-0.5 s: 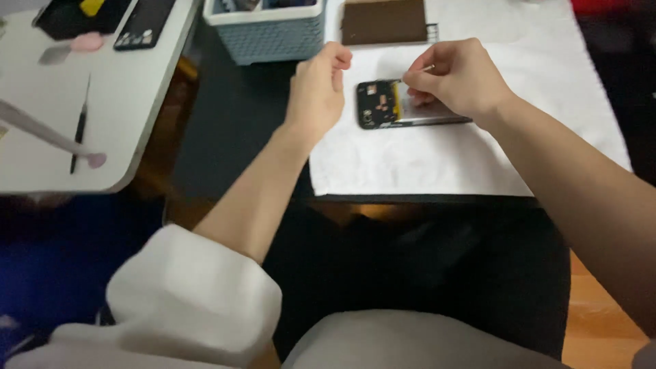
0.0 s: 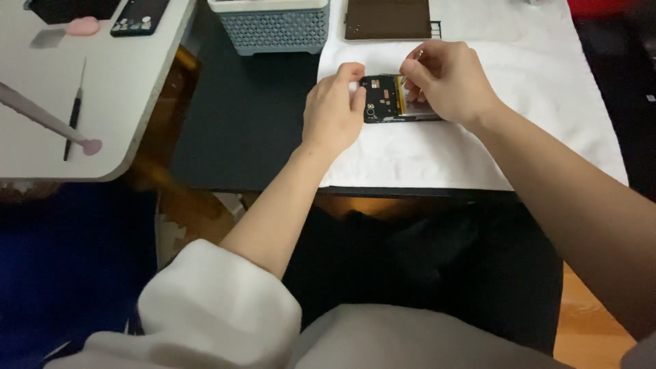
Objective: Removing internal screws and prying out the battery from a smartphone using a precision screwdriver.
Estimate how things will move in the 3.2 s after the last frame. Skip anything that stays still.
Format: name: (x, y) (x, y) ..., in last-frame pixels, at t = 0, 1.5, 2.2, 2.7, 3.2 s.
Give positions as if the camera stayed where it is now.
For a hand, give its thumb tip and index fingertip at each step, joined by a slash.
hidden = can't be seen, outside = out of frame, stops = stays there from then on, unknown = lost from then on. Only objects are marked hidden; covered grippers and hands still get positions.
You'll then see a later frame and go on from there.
left hand: (361, 89)/(363, 71) (359, 89)/(361, 72) (360, 88)/(362, 72) (378, 92)/(365, 73) (380, 92)/(367, 75)
right hand: (406, 65)/(408, 78) (393, 73)/(397, 76) (401, 64)/(393, 73) (397, 63)/(405, 72) (395, 81)/(399, 84)

